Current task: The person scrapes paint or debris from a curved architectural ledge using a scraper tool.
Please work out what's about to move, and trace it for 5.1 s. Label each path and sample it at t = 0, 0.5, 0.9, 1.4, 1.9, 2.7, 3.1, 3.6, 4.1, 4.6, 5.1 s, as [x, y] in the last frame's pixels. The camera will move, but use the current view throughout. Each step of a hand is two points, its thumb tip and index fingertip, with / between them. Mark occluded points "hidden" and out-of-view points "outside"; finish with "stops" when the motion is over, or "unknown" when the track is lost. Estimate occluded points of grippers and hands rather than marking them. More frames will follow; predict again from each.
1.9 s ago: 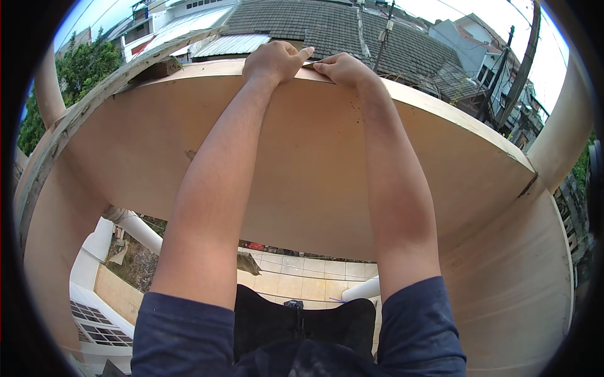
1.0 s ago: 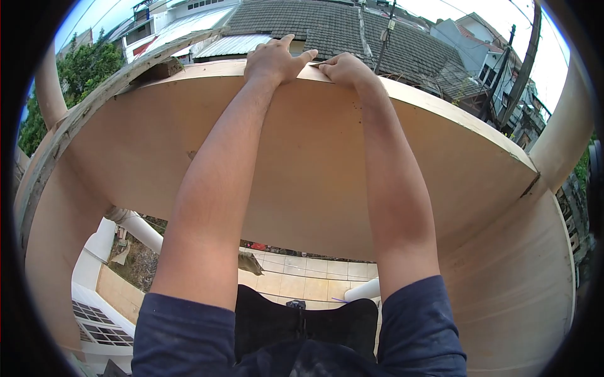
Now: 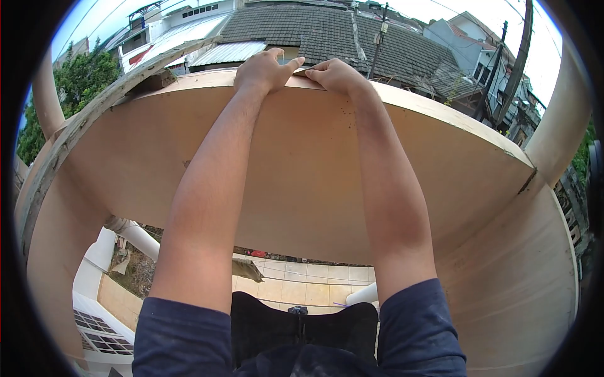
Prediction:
left hand: [300, 61]/[276, 54] [301, 62]/[278, 58] [301, 62]/[279, 59] [301, 62]/[280, 60] [301, 61]/[279, 63] [301, 60]/[282, 65] [301, 61]/[282, 67] [299, 60]/[281, 63] [302, 61]/[283, 68] [302, 63]/[281, 67] [300, 62]/[278, 58]
right hand: [303, 74]/[303, 76] [314, 76]/[318, 75] [314, 77]/[312, 76] [319, 73]/[323, 76] [310, 75]/[312, 74] [310, 76]/[308, 78] [311, 76]/[309, 75] [313, 73]/[317, 73] [305, 76]/[306, 77] stops

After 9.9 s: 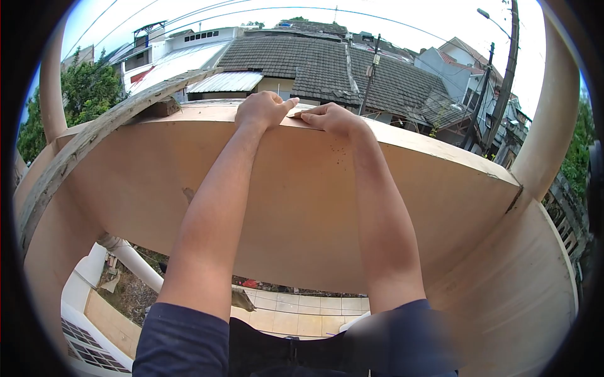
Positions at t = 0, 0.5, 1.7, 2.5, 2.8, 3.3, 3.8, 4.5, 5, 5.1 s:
right hand: [299, 116]/[298, 115] [301, 114]/[298, 118] [305, 118]/[302, 117] [312, 117]/[312, 115] [308, 115]/[312, 116] [308, 114]/[311, 117] [305, 114]/[307, 116] [305, 117]/[302, 118] stops

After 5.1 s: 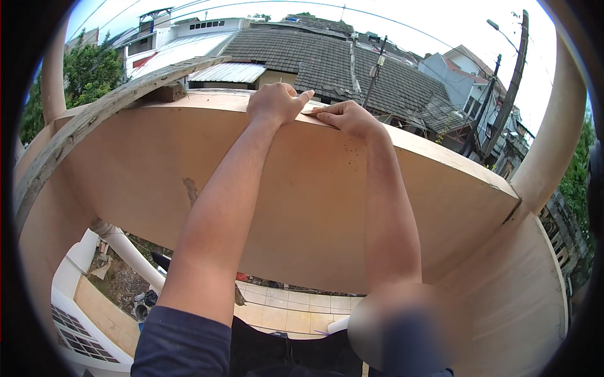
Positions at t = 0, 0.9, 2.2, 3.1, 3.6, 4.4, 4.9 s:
small flat brown scraper (sandpaper-like piece): [311, 113] [313, 111] [313, 110] [326, 108] [330, 109] [315, 111] [311, 113]
left hand: [310, 95]/[291, 98] [314, 100]/[294, 99] [320, 97]/[288, 83] [317, 100]/[290, 94] [314, 98]/[287, 93] [315, 99]/[292, 96] [313, 96]/[305, 99]
right hand: [317, 117]/[313, 113] [315, 112]/[315, 113] [315, 110]/[313, 112] [327, 113]/[330, 114] [332, 113]/[333, 113] [319, 116]/[314, 115] [316, 117]/[310, 115]

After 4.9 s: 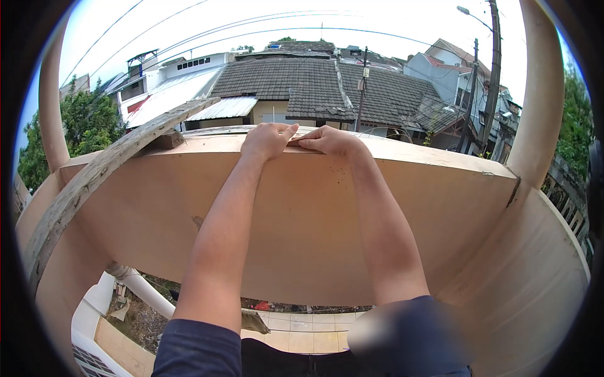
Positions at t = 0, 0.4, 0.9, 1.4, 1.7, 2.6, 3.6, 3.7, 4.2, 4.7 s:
small flat brown scraper (sandpaper-like piece): [295, 142] [295, 142] [292, 134] [297, 135] [293, 136] [269, 135] [273, 142] stops
left hand: [296, 127]/[290, 130] [296, 125]/[291, 125] [295, 140]/[294, 133] [295, 144]/[290, 132] [289, 141]/[284, 142] [275, 139]/[265, 142] [269, 143]/[265, 143] [268, 146]/[263, 146] [273, 146]/[270, 145] [270, 140]/[260, 145]
right hand: [301, 145]/[296, 145] [300, 142]/[297, 143] [296, 133]/[293, 134] [303, 133]/[300, 129] [304, 136]/[306, 133] [300, 140]/[312, 132] [303, 139]/[314, 135] stops

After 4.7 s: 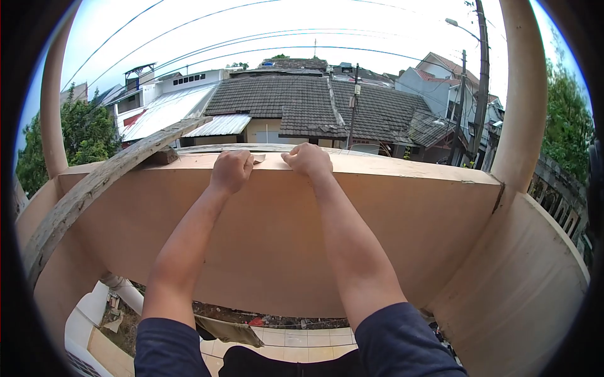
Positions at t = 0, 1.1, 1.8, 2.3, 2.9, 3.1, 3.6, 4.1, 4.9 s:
small flat brown scraper (sandpaper-like piece): [257, 158] [266, 161] [248, 157] [249, 156] [281, 163] [272, 156] [274, 157] [259, 156] [258, 160]
left hand: [254, 158]/[246, 163] [261, 162]/[261, 161] [247, 160]/[242, 159] [250, 156]/[248, 158] [279, 164]/[275, 167] [274, 158]/[271, 159] [271, 158]/[268, 159] [255, 154]/[255, 155] [255, 158]/[253, 161]
right hand: [283, 157]/[293, 155] [284, 155]/[296, 152] [283, 154]/[295, 153] [288, 152]/[299, 153] [290, 145]/[297, 152] [286, 145]/[292, 148] [305, 146]/[319, 150] [307, 152]/[325, 153] [304, 150]/[326, 152]

